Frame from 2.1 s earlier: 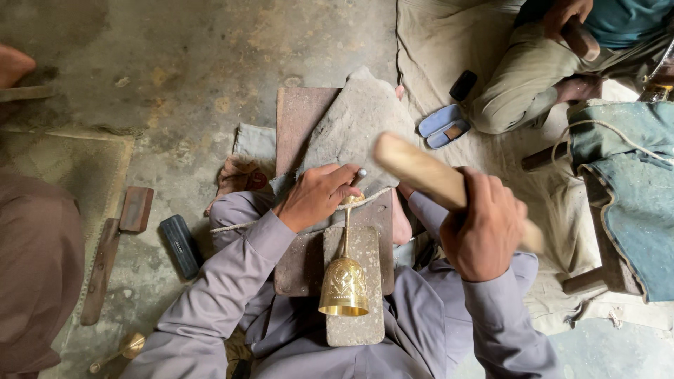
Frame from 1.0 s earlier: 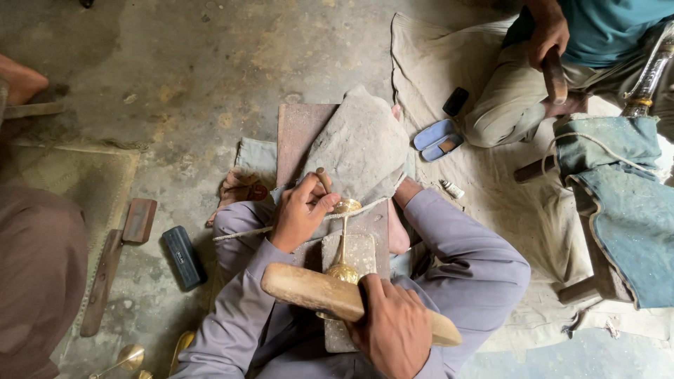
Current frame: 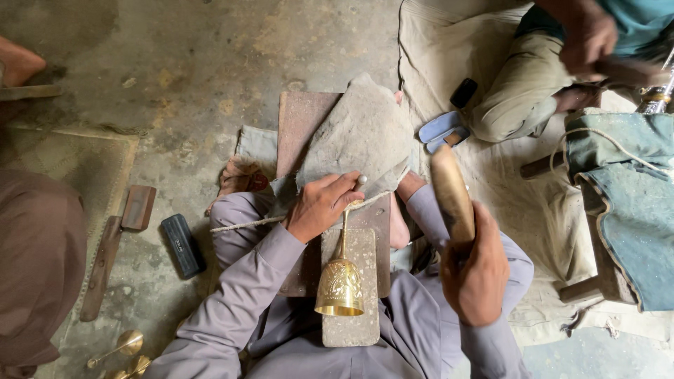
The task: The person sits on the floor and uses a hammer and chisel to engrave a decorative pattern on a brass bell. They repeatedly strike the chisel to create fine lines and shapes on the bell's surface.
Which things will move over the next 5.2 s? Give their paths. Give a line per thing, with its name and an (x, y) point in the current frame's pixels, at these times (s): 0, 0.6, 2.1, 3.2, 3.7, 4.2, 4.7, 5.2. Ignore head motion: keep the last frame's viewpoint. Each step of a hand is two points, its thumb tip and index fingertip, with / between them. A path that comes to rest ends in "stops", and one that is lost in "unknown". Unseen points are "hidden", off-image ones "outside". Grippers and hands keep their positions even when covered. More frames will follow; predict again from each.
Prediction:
wooden mallet stick: (455, 205) (464, 213) (459, 205) (459, 201) (461, 216) (363, 295) (427, 217) (455, 203)
small metal chisel: (358, 185) (357, 186) (372, 184) (358, 178) (351, 181) (339, 169) (354, 182) (365, 181)
left hand: (362, 196)/(358, 174) (366, 192)/(358, 178) (369, 198)/(370, 178) (362, 195)/(357, 174) (362, 193)/(348, 176) (347, 181)/(341, 170) (363, 195)/(358, 174) (367, 193)/(367, 172)
right hand: (457, 245)/(474, 201) (460, 212)/(450, 168) (461, 229)/(461, 189) (461, 212)/(460, 171) (456, 221)/(448, 184) (360, 319)/(374, 285) (416, 259)/(431, 218) (456, 223)/(458, 185)

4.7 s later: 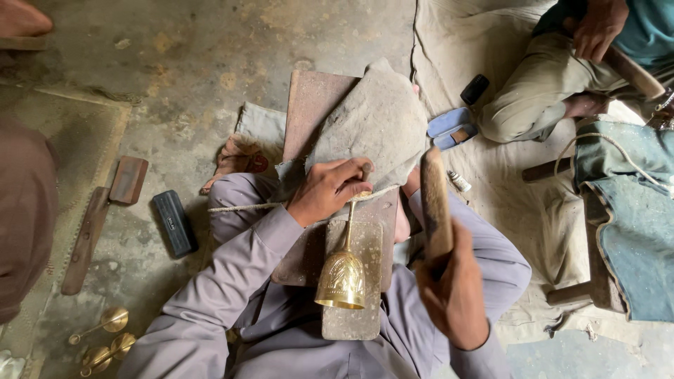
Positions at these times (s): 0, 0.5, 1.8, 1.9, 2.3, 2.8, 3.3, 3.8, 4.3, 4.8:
wooden mallet stick: (437, 216) (468, 204) (469, 201) (454, 189) (461, 193) (463, 191) (469, 202) (479, 209) (473, 185) (467, 200)
left hand: (372, 188)/(369, 166) (376, 186)/(378, 165) (372, 190)/(367, 168) (371, 190)/(369, 167) (371, 189)/(365, 170) (371, 189)/(364, 169) (368, 187)/(359, 174) (371, 188)/(355, 176) (370, 190)/(365, 168) (371, 191)/(372, 172)
right hand: (422, 257)/(441, 218) (466, 224)/(474, 186) (461, 208)/(462, 169) (459, 209)/(463, 167) (439, 198)/(466, 171) (453, 203)/(459, 167) (439, 197)/(459, 166) (449, 197)/(463, 166) (468, 215)/(487, 173) (466, 234)/(484, 195)

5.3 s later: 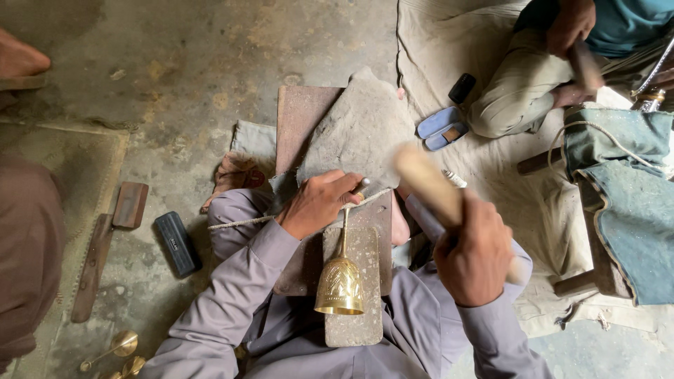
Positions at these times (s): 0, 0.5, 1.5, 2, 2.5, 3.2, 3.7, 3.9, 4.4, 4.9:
wooden mallet stick: (456, 208) (462, 223) (388, 282) (394, 284) (457, 224) (458, 190) (465, 202) (460, 200) (459, 195) (462, 207)
small metal chisel: (360, 186) (358, 185) (344, 212) (332, 186) (349, 190) (350, 186) (351, 191) (351, 187) (348, 191) (343, 197)
left hand: (360, 197)/(361, 179) (361, 198)/(357, 181) (341, 224)/(338, 209) (342, 204)/(331, 194) (360, 200)/(352, 181) (357, 199)/(352, 177) (360, 198)/(351, 186) (359, 198)/(353, 180) (361, 202)/(352, 182) (357, 201)/(348, 183)
right hand: (452, 228)/(456, 194) (447, 228)/(454, 196) (375, 316)/(392, 284) (375, 325)/(389, 286) (463, 242)/(465, 198) (463, 221)/(472, 175) (431, 203)/(447, 168) (439, 201)/(448, 168) (447, 199)/(462, 164) (410, 212)/(447, 174)

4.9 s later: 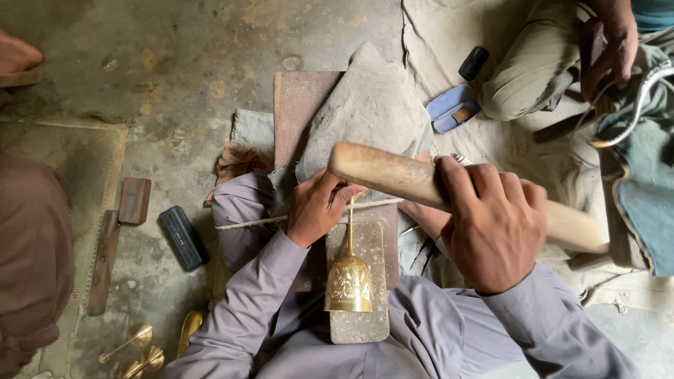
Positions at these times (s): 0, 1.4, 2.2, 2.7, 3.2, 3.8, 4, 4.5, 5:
wooden mallet stick: (465, 197) (465, 206) (482, 222) (460, 201) (474, 247) (384, 280) (404, 289) (457, 234) (465, 230)
small metal chisel: (343, 185) (352, 178) (358, 188) (364, 185) (349, 174) (330, 161) (340, 169) (360, 189) (358, 172)
left hand: (357, 189)/(348, 171) (364, 190)/(350, 176) (364, 192)/(365, 178) (364, 195)/(363, 177) (365, 195)/(365, 178) (343, 172)/(337, 163) (353, 178)/(349, 157) (367, 197)/(367, 176) (365, 190)/(361, 165)
right hand: (410, 203)/(449, 161) (429, 208)/(457, 176) (472, 218)/(475, 179) (465, 216)/(471, 191) (454, 240)/(456, 211) (367, 326)/(369, 284) (381, 315)/(383, 291) (456, 243)/(467, 200) (465, 242)/(474, 203)

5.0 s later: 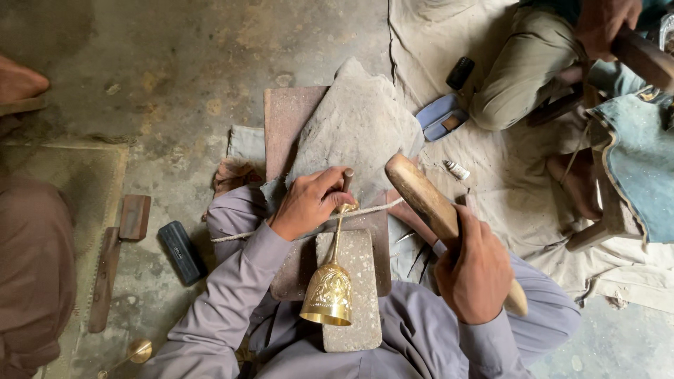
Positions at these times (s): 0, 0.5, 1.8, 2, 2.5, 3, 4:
wooden mallet stick: (453, 232) (447, 202) (467, 203) (469, 206) (464, 201) (449, 188) (462, 220)
small metal chisel: (347, 180) (348, 181) (348, 186) (348, 188) (352, 183) (354, 181) (363, 190)
left hand: (353, 197)/(349, 173) (353, 193)/(349, 175) (361, 197)/(347, 182) (362, 198)/(347, 185) (362, 197)/(348, 183) (361, 198)/(352, 175) (364, 203)/(366, 181)
right hand: (454, 244)/(459, 204) (427, 199)/(444, 165) (409, 202)/(445, 168) (415, 197)/(447, 165) (412, 198)/(448, 172) (459, 205)/(457, 172) (460, 224)/(463, 191)

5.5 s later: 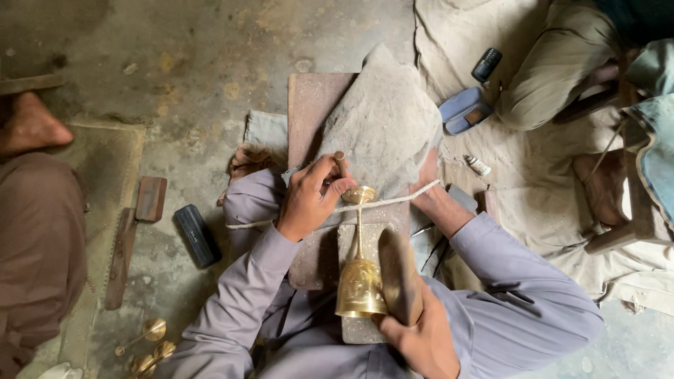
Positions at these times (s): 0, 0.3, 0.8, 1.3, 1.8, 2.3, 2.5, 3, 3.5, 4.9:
wooden mallet stick: (401, 284) (421, 276) (460, 229) (478, 218) (464, 196) (479, 198) (478, 201) (476, 197) (490, 201) (498, 206)
small metal chisel: (341, 166) (352, 173) (359, 189) (363, 175) (366, 178) (363, 173) (362, 174) (362, 177) (360, 179) (369, 176)
engraved brass bell: (360, 279) (345, 277) stops
left hand: (353, 179)/(345, 167) (364, 187)/(356, 164) (371, 196)/(370, 176) (370, 191)/(368, 163) (368, 188)/(368, 169) (372, 188)/(362, 167) (371, 190)/(362, 168) (369, 191)/(363, 168) (372, 190)/(355, 177) (375, 190)/(367, 168)
right hand: (382, 319)/(391, 270) (397, 305)/(404, 269) (465, 242)/(463, 196) (486, 246)/(494, 196) (475, 206)/(473, 163) (434, 197)/(474, 162) (451, 196)/(473, 167) (480, 210)/(479, 165) (464, 188)/(464, 157) (486, 200)/(482, 166)

